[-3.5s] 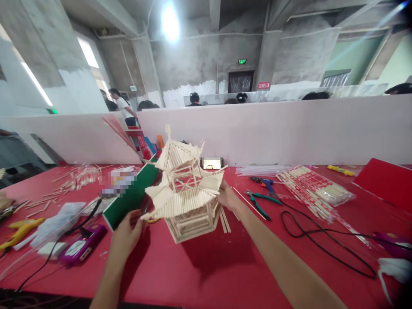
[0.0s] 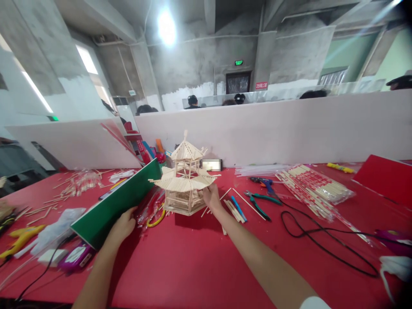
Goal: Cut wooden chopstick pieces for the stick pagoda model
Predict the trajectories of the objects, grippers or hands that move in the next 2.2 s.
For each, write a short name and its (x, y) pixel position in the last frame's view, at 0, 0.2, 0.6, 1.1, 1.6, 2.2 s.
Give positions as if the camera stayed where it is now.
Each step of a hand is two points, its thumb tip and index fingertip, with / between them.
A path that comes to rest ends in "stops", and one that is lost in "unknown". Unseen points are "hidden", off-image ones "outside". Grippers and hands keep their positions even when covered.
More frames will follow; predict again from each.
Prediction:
wooden stick pagoda model: (186, 176) (187, 175) (189, 174) (187, 174) (195, 169) (188, 174)
left hand: (131, 220)/(137, 207) (135, 214)/(143, 202) (139, 208)/(145, 198) (142, 205)/(146, 194) (177, 176)/(179, 173) (179, 183)/(181, 180)

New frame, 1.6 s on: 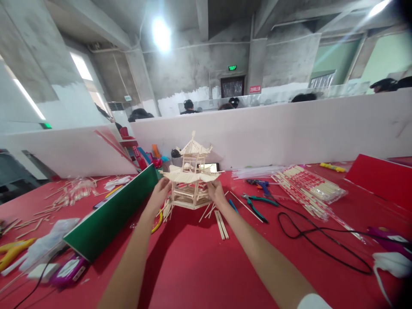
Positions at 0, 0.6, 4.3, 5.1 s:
wooden stick pagoda model: (192, 174) (185, 180) (184, 182) (181, 179)
left hand: (173, 182)/(176, 179) (176, 189)/(178, 185) (176, 192)/(174, 189) (173, 190)/(171, 189)
right hand: (205, 180)/(204, 188) (198, 185)/(197, 187) (206, 201)/(205, 199) (206, 193)/(200, 193)

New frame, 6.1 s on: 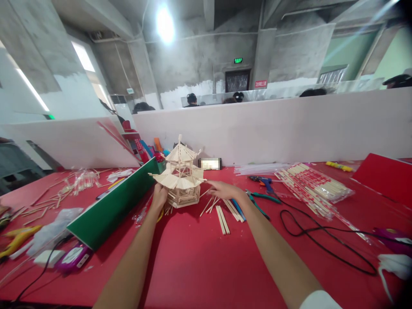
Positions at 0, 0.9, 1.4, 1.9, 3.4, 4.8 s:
wooden stick pagoda model: (181, 174) (174, 177) (169, 180) stops
long wooden chopstick: hidden (248, 203) (248, 203) (248, 203) (248, 203) (236, 192)
right hand: (209, 193)/(201, 183) (186, 200)/(187, 199) (184, 205)/(182, 200) (190, 196)/(187, 196) (239, 205)/(238, 204) (235, 198)/(235, 200)

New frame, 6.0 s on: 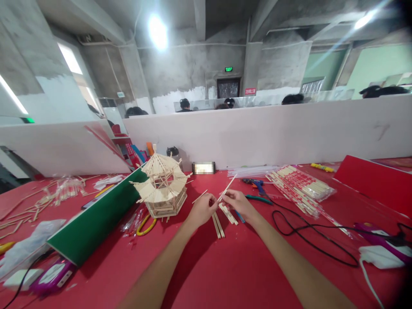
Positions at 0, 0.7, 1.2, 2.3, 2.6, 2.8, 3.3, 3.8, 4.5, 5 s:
left hand: (217, 202)/(216, 205) (220, 202)/(220, 204) (223, 203)/(222, 206) (225, 204)/(225, 205) (225, 204)/(224, 206) (225, 204)/(223, 206) (224, 203)/(223, 206) (225, 204)/(221, 203) (226, 206)/(223, 207) (225, 206)/(225, 207)
right hand: (221, 196)/(221, 198) (223, 194)/(223, 196) (223, 194)/(224, 196) (224, 193)/(223, 196) (226, 192)/(223, 193) (226, 192)/(224, 194) (224, 195)/(224, 194) (227, 194)/(225, 190) (224, 196)/(224, 198) (227, 191)/(227, 191)

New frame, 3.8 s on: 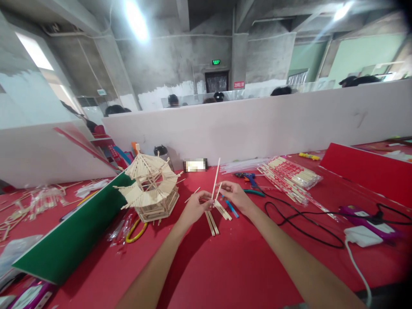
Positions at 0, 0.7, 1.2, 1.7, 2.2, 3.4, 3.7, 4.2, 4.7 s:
long wooden chopstick: (216, 179) (219, 180) (222, 180) (222, 179) (230, 175) (226, 177) (225, 178) (223, 179) (222, 180)
short wooden chopstick piece: (192, 195) (192, 195) (192, 195) (192, 195) (195, 191) (198, 194) (200, 196) (198, 197) (195, 203)
short wooden chopstick piece: hidden hidden hidden hidden (192, 208) (192, 208) (193, 203) (195, 196) (192, 206)
left hand: (217, 202)/(214, 200) (218, 203)/(216, 205) (218, 204)/(217, 204) (218, 204)/(219, 199) (196, 194)/(198, 193) (193, 205)/(194, 202) (194, 206)/(194, 203) (191, 207)/(191, 204) (187, 212)/(187, 210)
right hand: (218, 191)/(217, 187) (215, 193)/(216, 195) (219, 188)/(219, 188) (219, 188)/(221, 190) (222, 184)/(224, 186) (220, 188)/(221, 190) (219, 189)/(220, 192) (218, 191)/(220, 194) (217, 192)/(219, 196)

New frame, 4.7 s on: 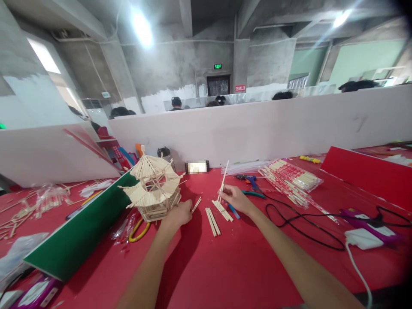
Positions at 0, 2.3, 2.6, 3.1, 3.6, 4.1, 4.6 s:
short wooden chopstick piece: (197, 203) (202, 200) (212, 202) hidden hidden hidden hidden
left hand: (189, 212)/(189, 210) (205, 203)/(208, 198) (218, 204)/(217, 204) (218, 203)/(219, 205) (219, 204)/(217, 207) (215, 204)/(220, 195) (218, 203)/(220, 198)

